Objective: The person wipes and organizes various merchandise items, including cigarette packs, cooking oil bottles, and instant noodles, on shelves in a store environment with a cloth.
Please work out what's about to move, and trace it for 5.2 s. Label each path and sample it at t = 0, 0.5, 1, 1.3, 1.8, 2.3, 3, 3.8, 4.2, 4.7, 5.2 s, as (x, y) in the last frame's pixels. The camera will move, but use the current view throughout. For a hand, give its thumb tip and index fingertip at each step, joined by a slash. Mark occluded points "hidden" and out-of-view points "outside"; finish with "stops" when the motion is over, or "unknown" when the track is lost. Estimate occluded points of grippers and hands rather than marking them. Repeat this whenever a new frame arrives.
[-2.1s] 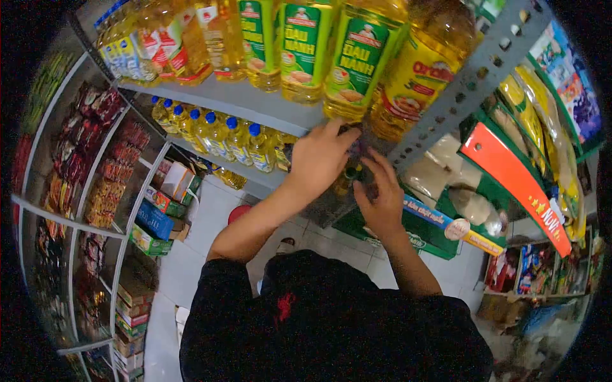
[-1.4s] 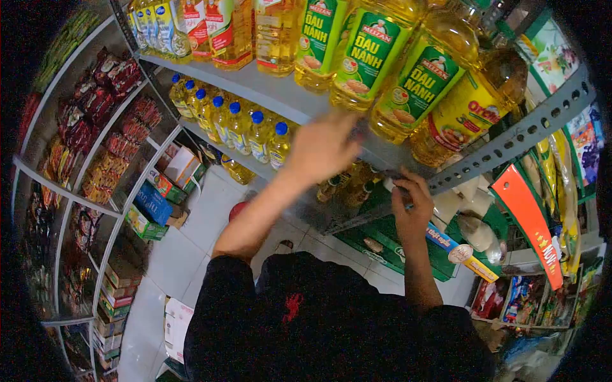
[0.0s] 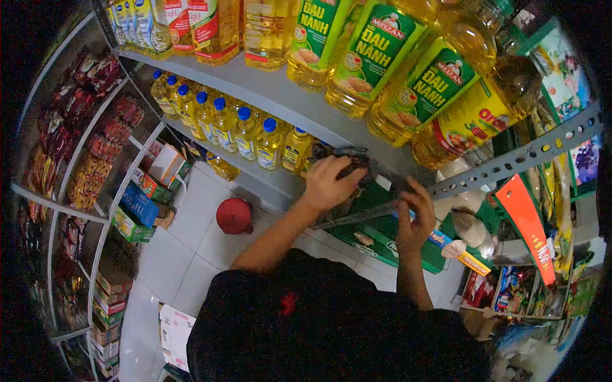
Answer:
dark patterned cloth: (348, 164) (233, 95) (161, 74) (195, 87) (304, 145) (350, 242) (321, 201) (304, 187) (318, 210) (315, 219) (299, 199)
small green-capped oil bottle: (319, 185) (319, 185) (319, 185) (319, 185) (321, 185) (322, 184) (299, 187) (273, 163) (263, 174) (300, 182) (270, 144)
left hand: (355, 177)/(361, 169) (237, 105)/(229, 92) (166, 73)/(156, 71) (195, 83)/(187, 76) (328, 169)/(332, 150) (321, 186)/(321, 181) (308, 180)/(306, 162) (264, 146)/(272, 126) (210, 155)/(248, 123) (308, 220)/(309, 168) (262, 173)/(272, 159)
right hand: (398, 203)/(403, 195) (377, 191)/(379, 185) (381, 181)/(381, 178) (381, 179)/(379, 177) (365, 197)/(374, 187) (367, 240)/(375, 226) (331, 206)/(336, 182) (285, 206)/(309, 147) (310, 207)/(309, 176) (315, 176)/(305, 168) (289, 208)/(311, 172)

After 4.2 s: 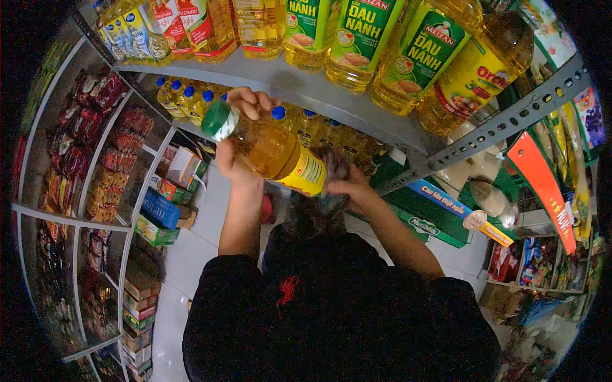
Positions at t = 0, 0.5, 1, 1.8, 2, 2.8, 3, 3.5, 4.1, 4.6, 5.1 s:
dark patterned cloth: (333, 186) (331, 197) (313, 177) (332, 155) (330, 157) (358, 235) (365, 240) (347, 225) (336, 203) (291, 185) (289, 193)
small green-capped oil bottle: (273, 153) (312, 161) (279, 128) (307, 195) (306, 187) (317, 180) (328, 175) (340, 165) stops
small green-capped oil bottle: (365, 168) (365, 168) (365, 168) (365, 168) (365, 168) (365, 168) (365, 168) (365, 168) (359, 171) (354, 173) (352, 193)
left hand: (219, 139)/(251, 107) (323, 196)/(319, 145) (274, 156)/(283, 142) (296, 202)/(301, 187) (295, 204)/(297, 181) (306, 176)/(312, 172) (317, 169)/(324, 164) (325, 169)/(329, 162) (332, 187)/(329, 180) (297, 191)/(283, 166) (292, 195)/(282, 176)
right hand: (323, 183)/(321, 154) (327, 154)/(317, 148) (303, 187)/(321, 149) (338, 115)/(317, 127) (332, 132)/(308, 137) (358, 236)/(354, 229) (362, 243)/(364, 233) (349, 233)/(353, 217) (340, 176)/(352, 160) (358, 172)/(370, 164) (344, 195)/(353, 183)

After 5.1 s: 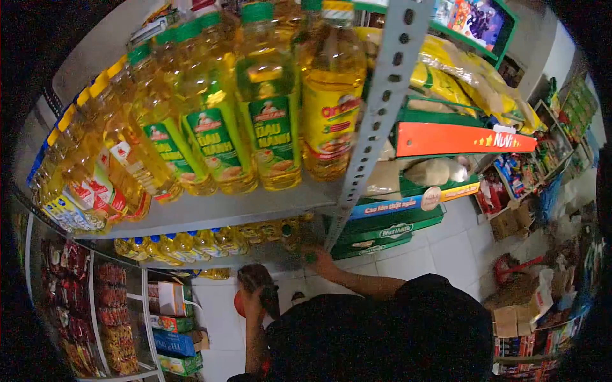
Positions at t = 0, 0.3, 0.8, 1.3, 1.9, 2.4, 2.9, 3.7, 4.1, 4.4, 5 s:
dark patterned cloth: (260, 286) (312, 267) (426, 235) (466, 245) (485, 259) (449, 252) (460, 245) (477, 230) (415, 237) (346, 286) (288, 325)
small green-capped oil bottle: (311, 254) (354, 268) (451, 239) (494, 232) (515, 258) (518, 276) (490, 269) (472, 264) (432, 256) (377, 259) (309, 249)
left hand: (262, 287)/(247, 275) (313, 271)/(301, 255) (426, 237)/(421, 213) (471, 225)/(471, 213) (493, 239)/(493, 236) (471, 232)/(478, 245) unknown
right hand: (305, 259)/(306, 245) (341, 278)/(341, 262) (442, 238)/(443, 229) (484, 234)/(486, 226) (502, 262)/(510, 252) (500, 289)/(509, 275) (481, 269)/(479, 261) (469, 277)/(461, 268) (439, 268)/(420, 256) (382, 279)/(367, 250) (304, 259)/(303, 248)

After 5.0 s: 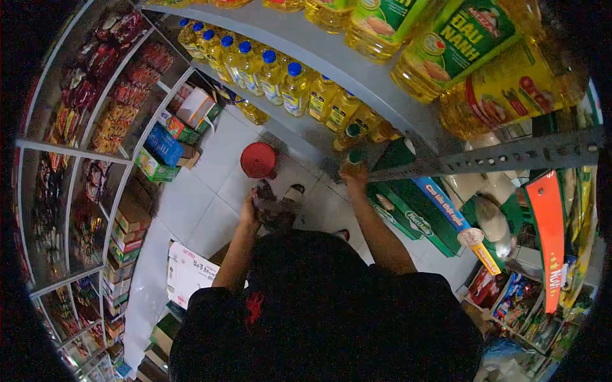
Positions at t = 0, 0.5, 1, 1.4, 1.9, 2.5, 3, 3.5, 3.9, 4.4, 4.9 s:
dark patterned cloth: (273, 207) (259, 195) (277, 210) (278, 228) (210, 235) (195, 286) (214, 300) (225, 319) (180, 299) (222, 318) (229, 309)
small green-capped oil bottle: (354, 164) (367, 149) (365, 151) hidden hidden hidden hidden hidden hidden hidden hidden
flattened white and brown carton: (194, 275) (194, 275) (194, 275) (194, 275) (194, 275) (194, 275) (191, 318) (199, 307) stops
left hand: (254, 190)/(263, 188) (250, 175)/(256, 171) (259, 194)/(265, 190) (260, 220)/(258, 210) (207, 257)/(204, 257) (254, 275)/(256, 283) (243, 286)/(250, 300) (239, 278)/(249, 295) (238, 278)/(246, 297) (239, 278)/(247, 297) (245, 277)/(247, 296)
right hand: (341, 168)/(349, 159) (358, 150)/(373, 147) (340, 151)/(348, 149) (273, 213)/(266, 220) (205, 238)/(203, 227) (199, 286)/(191, 290) (214, 295)/(212, 307) (222, 314)/(219, 322) (182, 302)/(179, 307) (219, 313)/(219, 321) (230, 311)/(230, 318)

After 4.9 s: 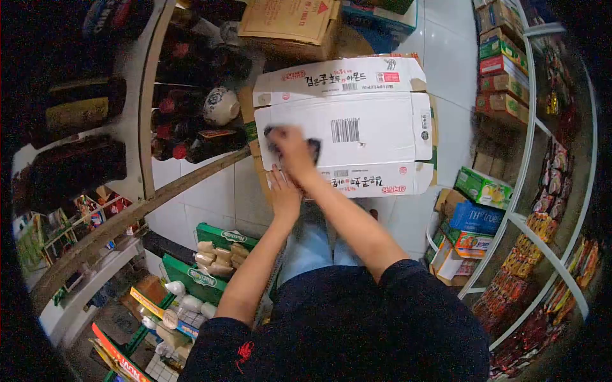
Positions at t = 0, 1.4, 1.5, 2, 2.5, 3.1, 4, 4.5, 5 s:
dark patterned cloth: (290, 146) (284, 183) (322, 174) (409, 203) (379, 223) (406, 226) (386, 159) (304, 134) (271, 153)
flattened white and brown carton: (342, 130) (340, 132) (340, 133) (341, 133) (351, 135) (317, 108) (337, 165) stops
left hand: (300, 190)/(282, 168) (275, 180)/(272, 167) (274, 182)/(272, 169) (305, 200)/(305, 174) (304, 206)/(320, 187) (252, 191)/(256, 169) (295, 175)/(274, 145) (299, 181)/(276, 148) (293, 180)/(274, 155)
right hand: (287, 142)/(280, 130) (293, 186)/(288, 170) (323, 186)/(320, 165) (417, 202)/(424, 198) (385, 222)/(392, 217) (415, 226)/(422, 224) (387, 157)/(400, 140) (311, 135)/(298, 116) (270, 150)/(259, 137)

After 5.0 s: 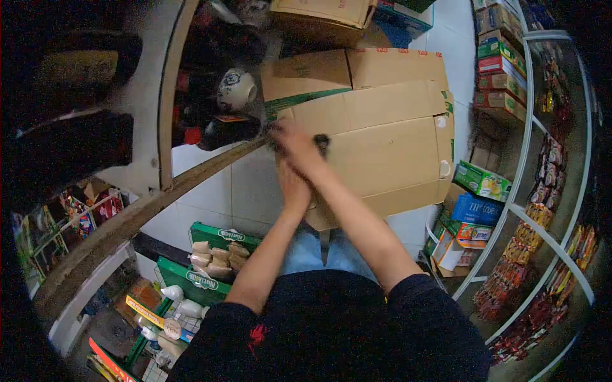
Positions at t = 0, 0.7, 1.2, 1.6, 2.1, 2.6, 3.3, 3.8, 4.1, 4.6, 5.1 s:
dark patterned cloth: (295, 140) (371, 141) (434, 139) (299, 158) (377, 149) (402, 160) (341, 212) (429, 203) (440, 171) (542, 184) (569, 143)
flattened white and brown carton: (368, 153) (367, 149) (362, 141) (349, 118) stops
left hand: (318, 170)/(298, 143) (307, 152)/(303, 149) (296, 144)/(298, 142) (277, 134)/(280, 130) (276, 132)/(279, 129) (275, 132)/(277, 127) (279, 153)/(268, 145) (428, 231)/(412, 186) (410, 175)/(406, 154) (543, 190)/(542, 168) (576, 156)/(572, 127)
right hand: (294, 137)/(282, 123) (368, 146)/(371, 125) (436, 135)/(444, 115) (318, 157)/(305, 140) (372, 152)/(376, 137) (403, 166)/(405, 142) (357, 212)/(344, 198) (432, 217)/(442, 204) (475, 195)/(475, 173) (546, 186)/(550, 144) (564, 145)/(565, 125)

